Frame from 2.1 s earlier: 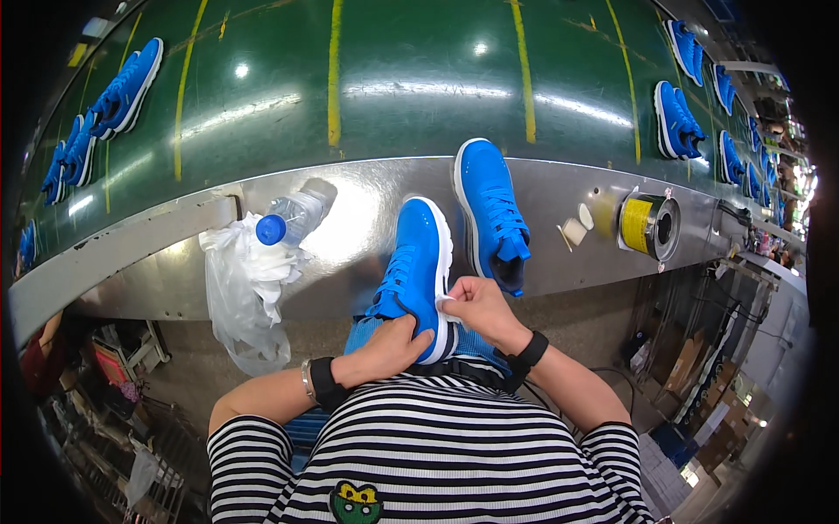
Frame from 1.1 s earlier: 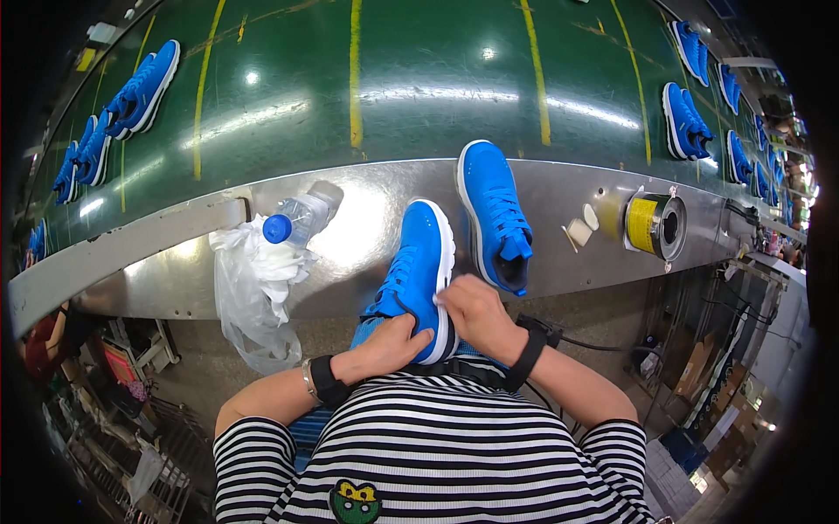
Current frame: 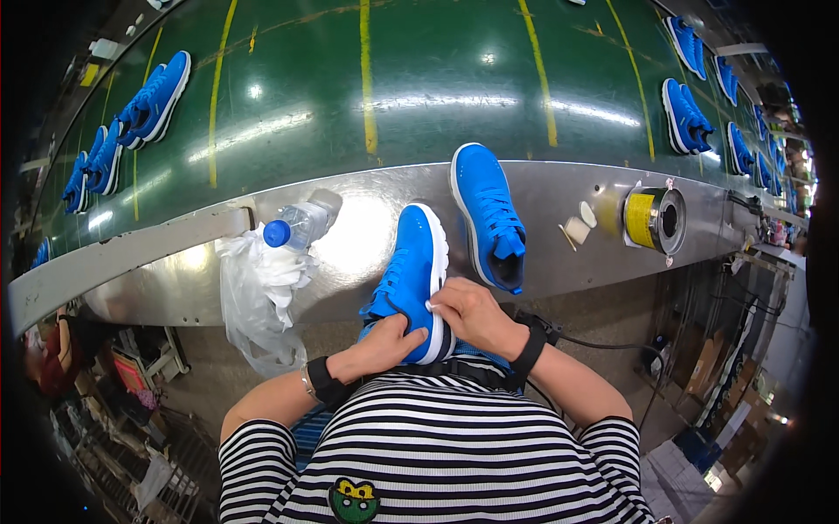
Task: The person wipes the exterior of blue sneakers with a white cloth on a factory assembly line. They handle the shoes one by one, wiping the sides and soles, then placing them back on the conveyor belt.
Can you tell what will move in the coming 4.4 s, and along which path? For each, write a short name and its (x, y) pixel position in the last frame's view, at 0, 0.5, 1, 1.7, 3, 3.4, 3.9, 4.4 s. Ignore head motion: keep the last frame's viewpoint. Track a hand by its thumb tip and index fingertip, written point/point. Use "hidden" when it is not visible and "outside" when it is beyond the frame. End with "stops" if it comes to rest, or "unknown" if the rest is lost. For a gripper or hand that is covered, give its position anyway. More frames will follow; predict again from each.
blue sneaker with white sole: (414, 278) (415, 277) (416, 271) (413, 247) stops
small white cloth: (433, 307) (456, 293) (446, 257) (424, 306) (382, 269) (378, 271) (372, 268) (449, 306)
clear plastic bottle with blue cap: (303, 219) (303, 219) (303, 219) (303, 219) (309, 236) (298, 241) stops
left hand: (425, 333)/(411, 337) (421, 330)/(419, 325) (423, 322)/(410, 324) (411, 303)/(413, 295) (322, 261)/(328, 228) (310, 271)/(340, 245) (303, 268)/(332, 246) (285, 255)/(243, 236)
right hand: (437, 308)/(434, 303) (444, 298)/(445, 294) (444, 258)/(446, 252) (432, 306)/(423, 298) (381, 260)/(376, 252) (376, 259)/(370, 254) (368, 256)/(363, 251) (448, 300)/(444, 293)

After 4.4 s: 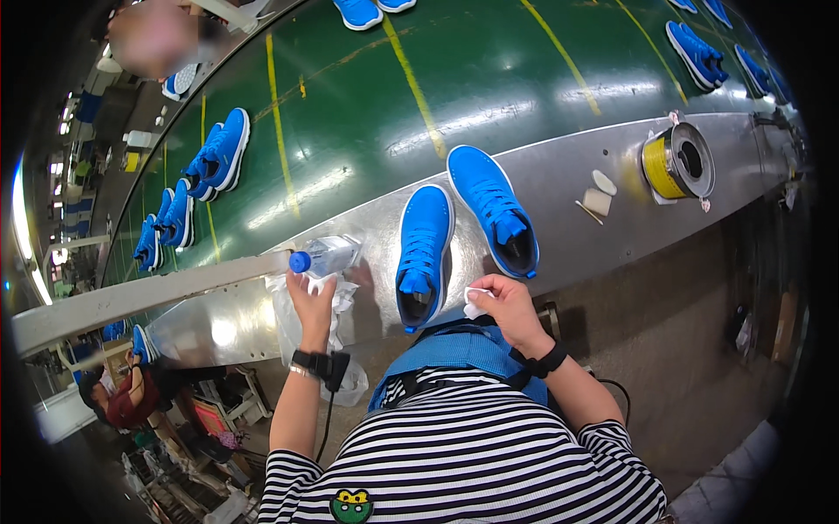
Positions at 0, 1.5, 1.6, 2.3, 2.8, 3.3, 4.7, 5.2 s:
blue sneaker with white sole: (423, 255) (399, 244) (398, 243) (394, 242) (394, 241) (392, 243) (383, 242) (383, 244)
small white cloth: (475, 301) (437, 278) (437, 277) (435, 282) (433, 278) (433, 283) stops
left hand: (329, 280)/(292, 268) (411, 305)/(409, 317) stops
right hand: (471, 295)/(468, 290) (422, 279)/(425, 278) (421, 278)/(425, 277) (422, 283)/(425, 280) (421, 279)/(426, 279) (422, 280)/(426, 281) stops

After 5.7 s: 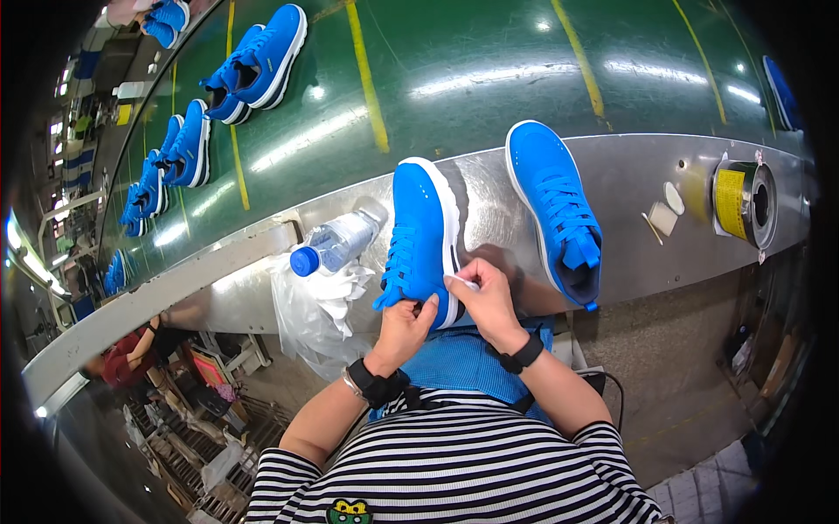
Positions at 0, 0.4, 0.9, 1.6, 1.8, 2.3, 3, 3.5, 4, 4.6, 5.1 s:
blue sneaker with white sole: (421, 238) (420, 240) (418, 242) (406, 249) (405, 250) (405, 248) (390, 274) (402, 268) (438, 264) (454, 250) (460, 255)
blue sneaker with white sole: (556, 211) (556, 211) (556, 211) (556, 211) (556, 211) (556, 211) (556, 211) (556, 211) (556, 211) (545, 213) (535, 222)
small white cloth: (464, 282) (464, 280) (463, 259) hidden hidden hidden (447, 246) (551, 330) (629, 207) stops
left hand: (436, 298)/(437, 299) (436, 298)/(437, 297) (435, 295)/(438, 298) (437, 294)/(435, 303) (437, 294)/(434, 303) (436, 292)/(434, 303) (423, 300)/(424, 316) (435, 294)/(432, 313) (445, 322)/(433, 307) (459, 293)/(418, 241) (439, 248)/(431, 223)
right hand: (447, 275)/(456, 279) (448, 272)/(456, 276) (459, 257)/(463, 255) (449, 259)/(447, 252) (447, 261)/(445, 253) (446, 257)/(445, 247) (447, 246)/(451, 241) (549, 309)/(544, 309) (600, 252)/(606, 201) (562, 272)/(584, 203) (564, 235)/(565, 197)

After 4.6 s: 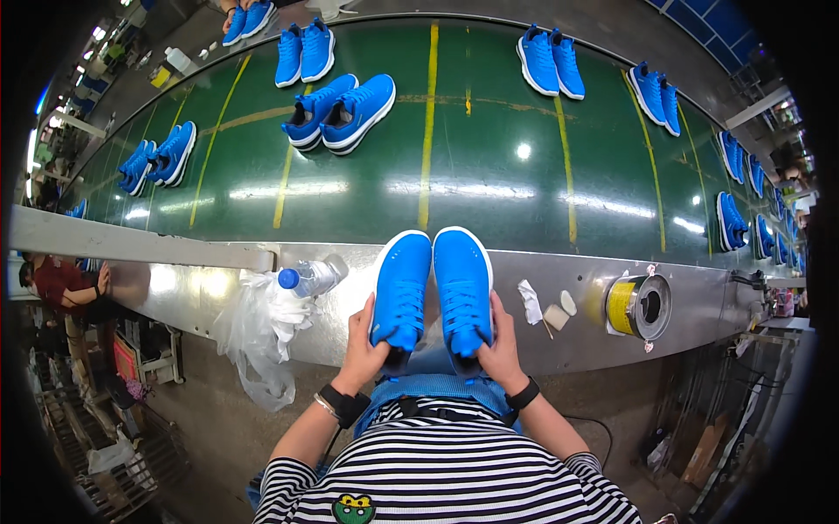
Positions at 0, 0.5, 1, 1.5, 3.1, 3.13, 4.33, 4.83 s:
blue sneaker with white sole: (401, 296) (401, 307) (403, 316) (399, 302) (533, 158) (541, 157) (549, 162) (549, 162)
blue sneaker with white sole: (464, 293) (457, 302) (464, 311) (473, 301) (567, 176) (572, 175) (586, 169) (586, 169)
blue sneaker with white sole: (316, 113) (316, 113) (316, 113) (316, 113) (316, 113) (316, 113) (370, 213) (362, 294)
blue sneaker with white sole: (359, 114) (359, 114) (359, 114) (359, 114) (359, 114) (359, 114) (412, 219) (426, 284)
left hand: (391, 341)/(371, 296) (383, 308)/(380, 290) (376, 312)/(384, 305) (366, 294)/(376, 285) (501, 170)/(514, 180) (509, 167)/(517, 179) (393, 299)/(378, 284) (363, 326)/(345, 302)
right hand: (470, 339)/(494, 293) (476, 315)/(483, 292) (490, 317)/(481, 307) (507, 296)/(486, 297) (594, 201)/(574, 196) (598, 201)/(580, 197) (451, 314)/(464, 273) (432, 318)/(450, 282)

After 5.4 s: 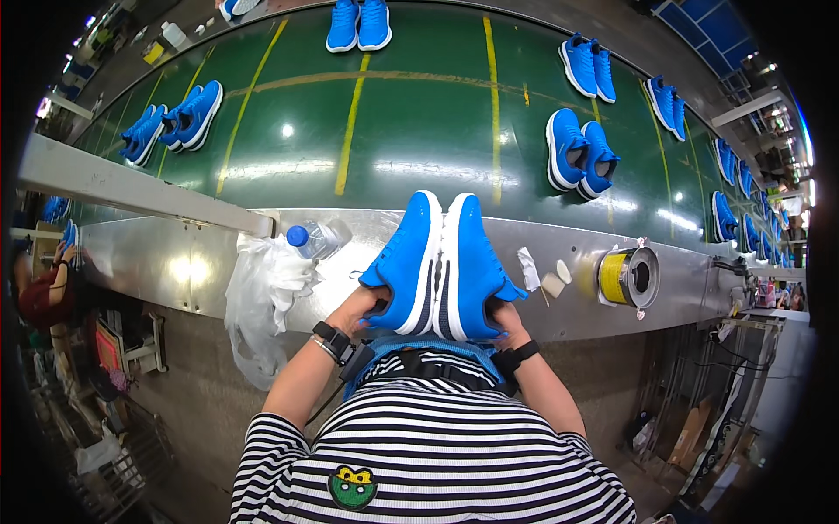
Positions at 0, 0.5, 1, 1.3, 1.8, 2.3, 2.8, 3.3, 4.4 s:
small white cloth: (528, 269) (528, 269) (528, 269) (528, 269) (528, 269) (514, 260) (410, 279) (401, 271) (387, 264)
blue sneaker with white sole: (405, 266) (399, 269) (387, 269) (383, 274) (379, 279) (361, 304) (366, 313) stops
blue sneaker with white sole: (472, 269) (469, 269) (471, 273) (466, 272) (462, 274) (438, 284) stops
left hand: (393, 294)/(402, 282) (385, 298)/(393, 279) (368, 289)/(375, 277) (368, 300)/(376, 287) (358, 291)/(366, 279) (348, 328)/(361, 323) (359, 333)/(373, 325) stops
right hand: (479, 294)/(471, 282) (482, 292)/(473, 279) (486, 296)/(480, 282) (483, 296)/(476, 284) (478, 293)/(473, 277) (512, 266)/(517, 250) (415, 251)/(412, 247) (397, 263)/(393, 260) (392, 256)/(394, 256)

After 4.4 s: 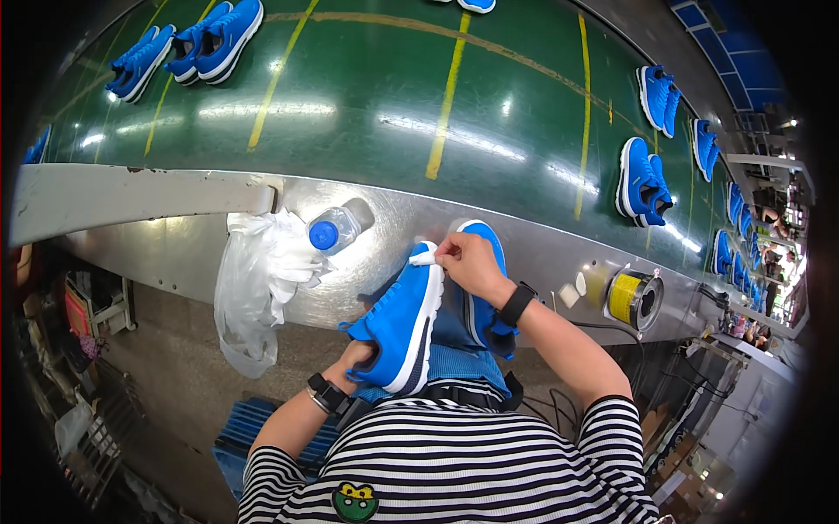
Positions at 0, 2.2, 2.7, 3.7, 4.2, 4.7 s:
small white cloth: (423, 257) (430, 249) (429, 241) (427, 240) (498, 235) (529, 265)
blue sneaker with white sole: (400, 321) hidden (403, 315) (401, 316) (389, 290) (385, 281)
right hand: (439, 256)/(440, 256) (432, 253)/(436, 251) (435, 244)/(435, 245) (439, 235)/(430, 233) (504, 237)/(498, 234) (532, 268)/(533, 257)

